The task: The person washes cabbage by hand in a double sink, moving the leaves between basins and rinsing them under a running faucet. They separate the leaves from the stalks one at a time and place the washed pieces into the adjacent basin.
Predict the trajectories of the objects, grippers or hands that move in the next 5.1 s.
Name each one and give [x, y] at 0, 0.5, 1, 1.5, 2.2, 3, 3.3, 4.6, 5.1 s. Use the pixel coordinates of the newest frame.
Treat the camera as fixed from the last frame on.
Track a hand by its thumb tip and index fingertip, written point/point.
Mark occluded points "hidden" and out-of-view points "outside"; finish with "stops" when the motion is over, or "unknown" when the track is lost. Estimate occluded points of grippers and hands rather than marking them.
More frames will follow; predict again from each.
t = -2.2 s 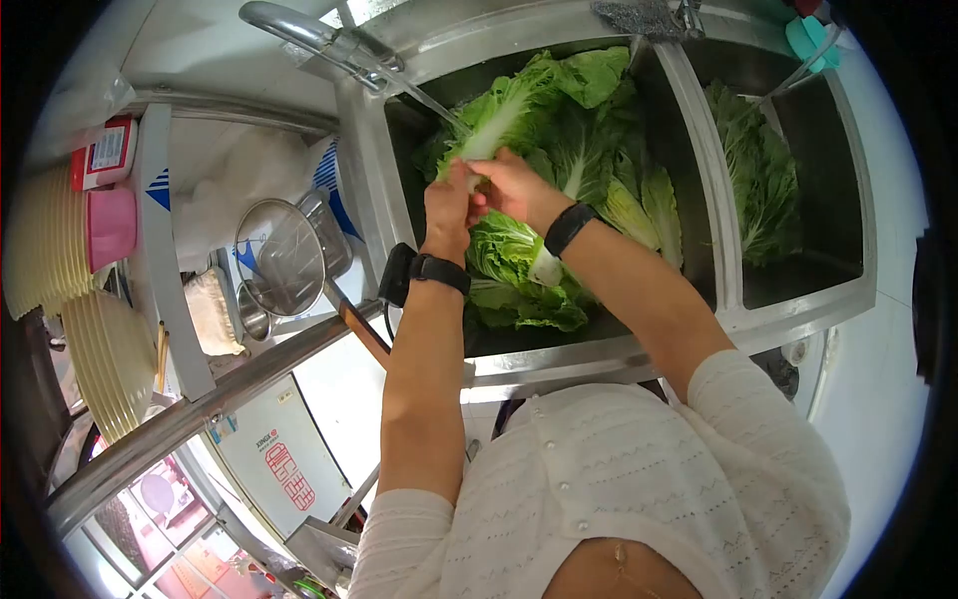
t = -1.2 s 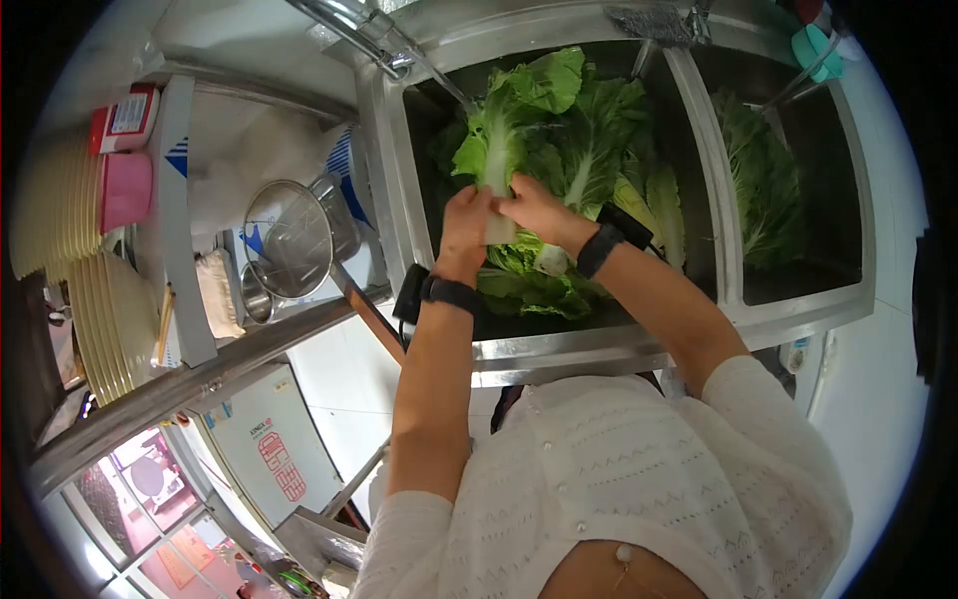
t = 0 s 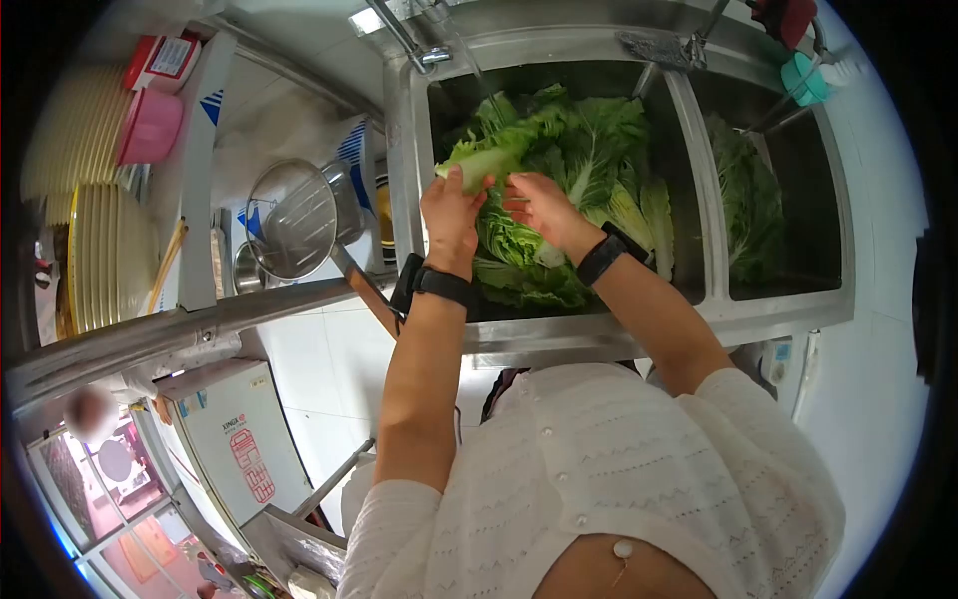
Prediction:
large green cabbage leaf: [494, 147] [519, 131] [637, 183] [678, 221] [754, 200] stops
green cabbage leaf with long white stalk: [591, 153] [591, 153] [591, 153] [591, 153] [584, 151] [554, 117] [571, 118] [530, 126] [534, 173]
left hand: [458, 168]/[471, 168] [476, 166]/[493, 174] [472, 98]/[498, 88] [530, 176]/[535, 182] [546, 192]/[537, 181] [488, 128]/[479, 125] [514, 133]/[515, 141] [508, 163]/[511, 166] [509, 146]/[515, 148]
right hand: [515, 171]/[509, 182] [517, 137]/[515, 137] [672, 193]/[655, 179] [718, 240]/[714, 220] [687, 209]/[691, 190] [537, 116]/[542, 126] [558, 118]/[560, 130] [503, 187]/[501, 178] [559, 256]/[555, 238]

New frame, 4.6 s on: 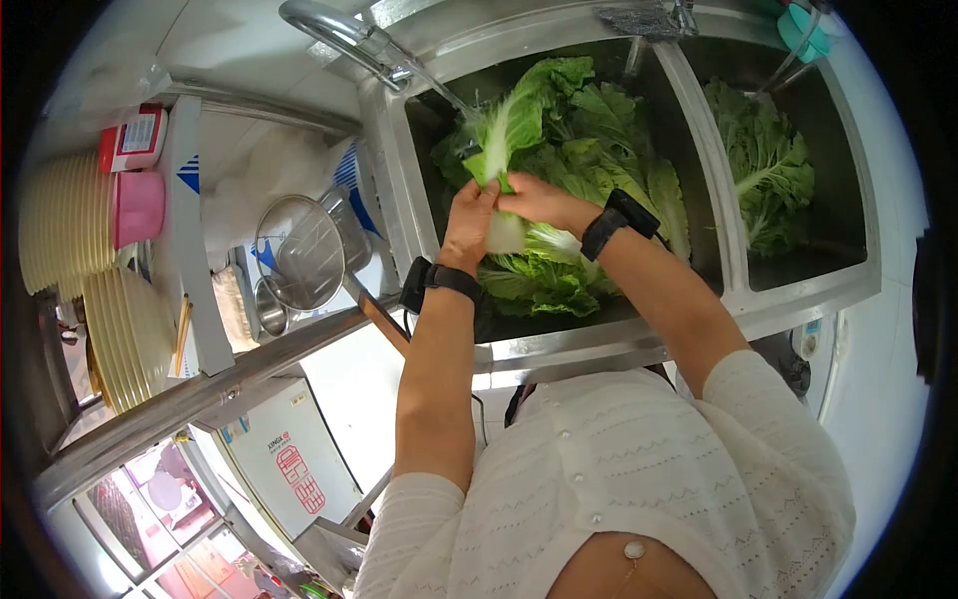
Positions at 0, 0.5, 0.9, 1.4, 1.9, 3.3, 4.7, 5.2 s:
green cabbage leaf with long white stalk: [512, 135] [526, 184] [523, 148] [505, 144] [498, 141] [531, 191] [768, 174] [768, 174]
left hand: [495, 180]/[501, 180] [496, 156]/[503, 156] [504, 136]/[506, 130] [492, 196]/[483, 181] [477, 208]/[469, 195] [505, 186]/[509, 176] [553, 297]/[551, 290] [547, 325]/[540, 306]
right hand: [494, 206]/[493, 194] [561, 272]/[557, 251] [576, 222]/[578, 190] [507, 163]/[485, 165] [500, 148]/[481, 140] [580, 285]/[567, 269] [628, 238]/[633, 201] [596, 227]/[594, 196]

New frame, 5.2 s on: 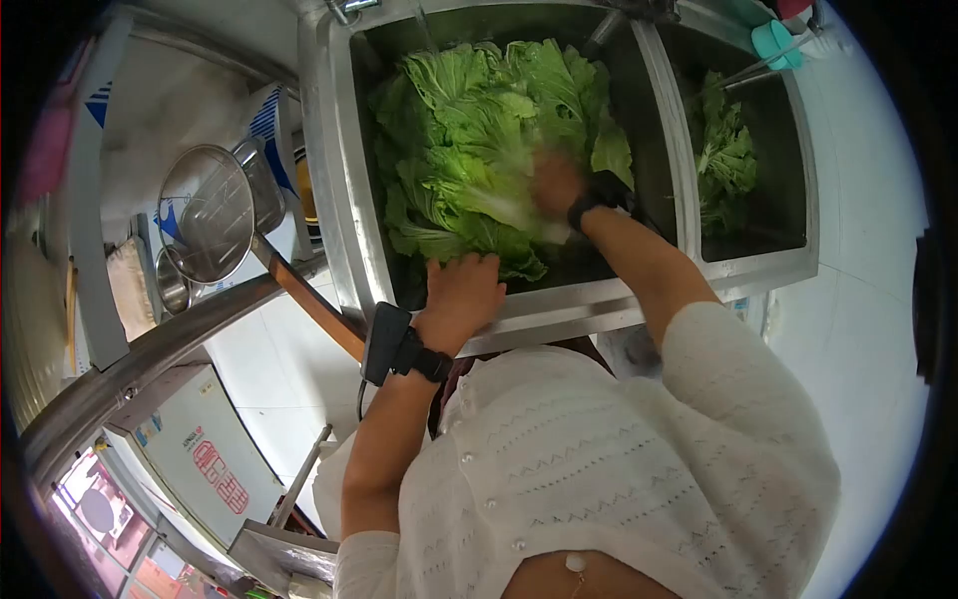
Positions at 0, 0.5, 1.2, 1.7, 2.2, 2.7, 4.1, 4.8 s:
pale cabbage heart: [494, 195] [499, 201] [481, 234] [481, 222] [445, 232] [426, 230] [583, 145] [779, 151]
small pale cabbage leaves: hidden hidden hidden hidden [469, 184] hidden [419, 164] [721, 126]
left hand: [498, 287]/[489, 266] [518, 182]/[528, 194] [544, 231]/[549, 218] [510, 208]/[493, 194] [478, 217]/[489, 199] [454, 251]/[455, 212] [433, 167]/[444, 163] [803, 190]/[766, 159]
right hand: [538, 189]/[539, 157] [553, 162]/[542, 153] [541, 232]/[513, 221] [536, 192]/[513, 196] [522, 224]/[500, 215] [478, 230]/[464, 209] [618, 167]/[591, 151] [805, 185]/[794, 169]

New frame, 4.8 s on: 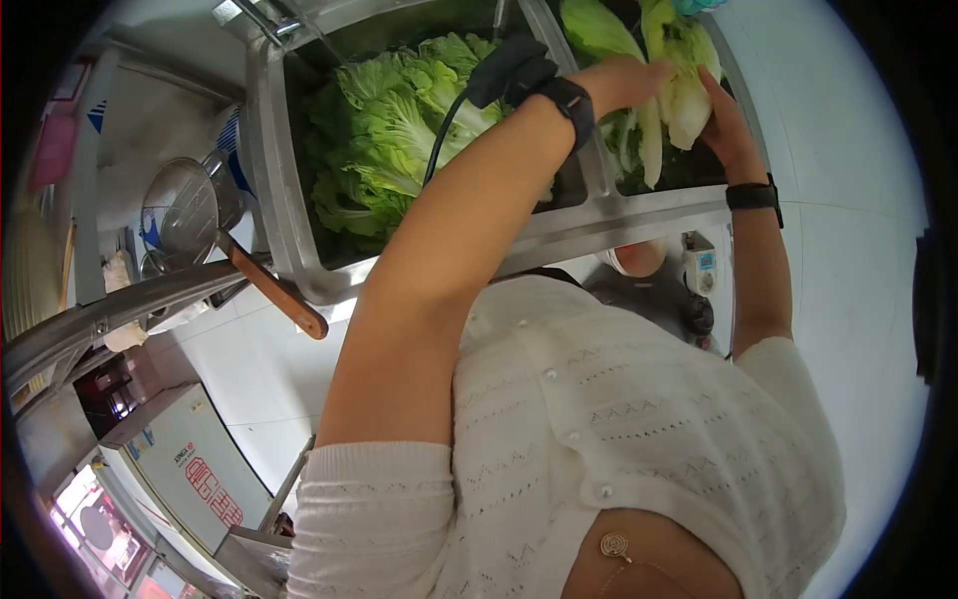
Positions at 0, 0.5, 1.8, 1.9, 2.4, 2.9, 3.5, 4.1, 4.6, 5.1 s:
pale cabbage heart: [683, 75] [644, 115] [644, 115] [644, 115] [644, 115] [644, 115] [644, 115] hidden hidden hidden
small pale cabbage leaves: [617, 67] [609, 110] [609, 110] [609, 110] [609, 110] [609, 110] [609, 110] hidden hidden hidden
pair of light green cabbage leaves: hidden [455, 106] [455, 106] [455, 106] [471, 117] [482, 105] [500, 97] [627, 106] stops
yellow-green cabbage leaf: hidden [401, 141] [401, 141] [401, 141] [401, 141] [401, 141] [401, 141] [415, 149] [405, 165] [456, 114]
left hand: [667, 68]/[637, 65] [431, 129]/[432, 126] [396, 177]/[402, 167] [397, 169]/[403, 158] [428, 139]/[430, 139] [456, 118]/[463, 123] [458, 186]/[447, 180] [428, 194]/[432, 185] [371, 191]/[357, 164] [408, 130]/[412, 117]
right hand: [692, 79]/[685, 75] [520, 158]/[520, 161] [461, 162]/[461, 151] [462, 147]/[461, 136] [469, 124]/[475, 125] [485, 103]/[481, 105] [522, 106]/[516, 74] [468, 161]/[465, 139] [422, 214]/[431, 184] [446, 108]/[448, 118]

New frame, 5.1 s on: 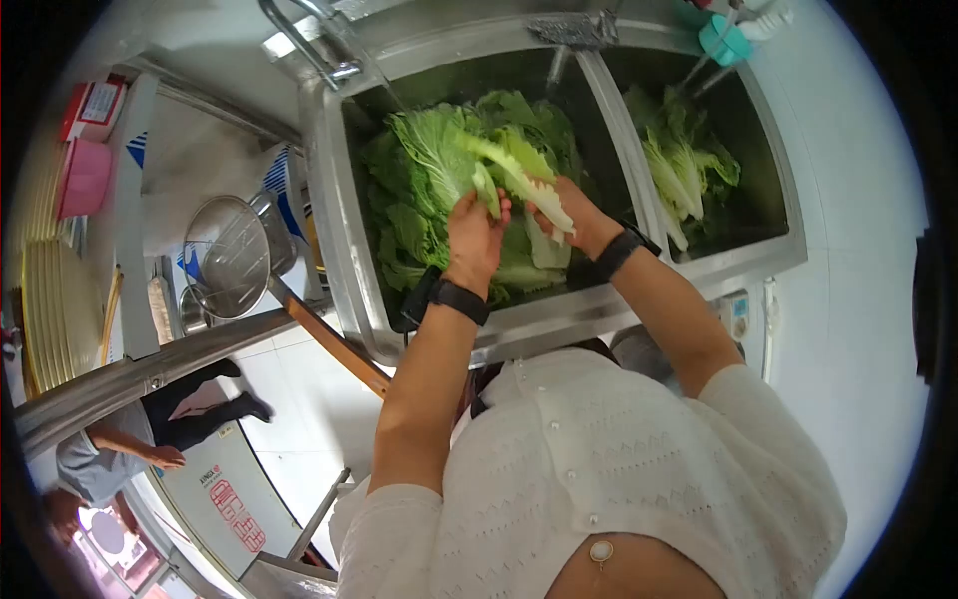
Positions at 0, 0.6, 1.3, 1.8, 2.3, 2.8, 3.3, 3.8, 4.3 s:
yellow-green cabbage leaf: [519, 177] [516, 151] [576, 146] [704, 156] [681, 175] stops
long green cabbage leaf: [538, 174] [538, 174] [538, 174] [538, 174] [538, 174] [546, 187] [587, 188] [568, 223] [545, 185]
left hand: [484, 200]/[486, 186] [483, 180]/[490, 171] [434, 164]/[436, 155] [349, 47]/[356, 48] [396, 140]/[401, 132] [492, 202]/[492, 205] [492, 128]/[504, 128] [541, 184]/[550, 188] [485, 149]/[513, 148]
right hand: [525, 183]/[524, 191] [538, 172]/[514, 183] [592, 182]/[590, 159] [710, 176]/[710, 167] [528, 226]/[552, 207] [522, 246]/[522, 237] [586, 207]/[573, 220] [565, 261]/[566, 220] [594, 250]/[593, 191]

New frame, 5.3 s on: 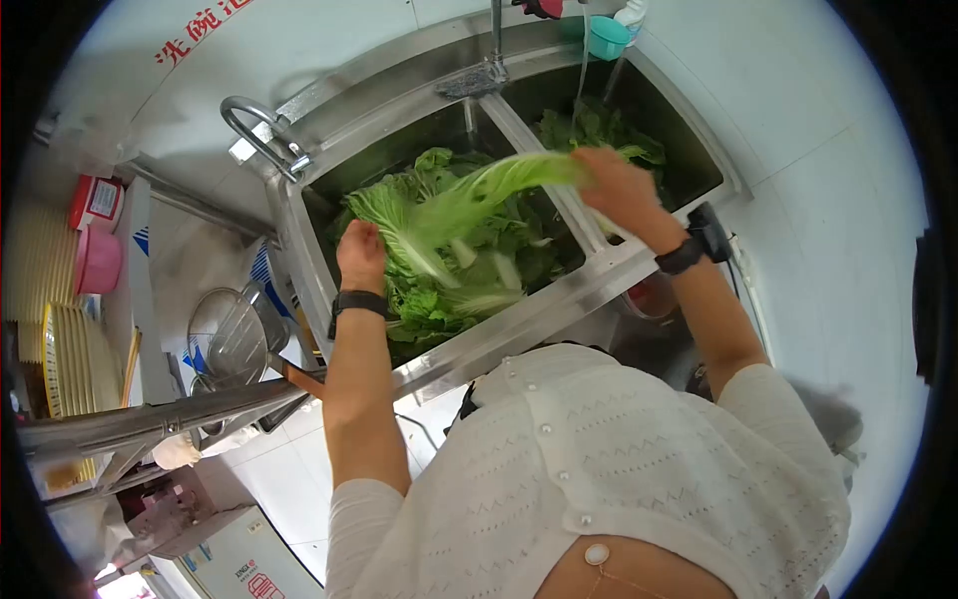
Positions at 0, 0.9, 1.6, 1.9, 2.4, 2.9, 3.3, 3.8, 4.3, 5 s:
long green cabbage leaf: [501, 183] [592, 166] stops
green cabbage leaf with narrow stalk: [442, 212] [442, 212] [442, 212] [442, 212] [442, 212] [440, 217] [432, 212] [414, 211] [432, 212] [439, 213]
left hand: [365, 227]/[368, 226] [437, 278]/[435, 272] [443, 275]/[444, 270] [442, 279]/[441, 275] [447, 275]/[447, 280] [448, 259]/[450, 266] [451, 253]/[451, 262] [432, 232]/[446, 235] [432, 226]/[442, 241] [434, 246]/[444, 255]

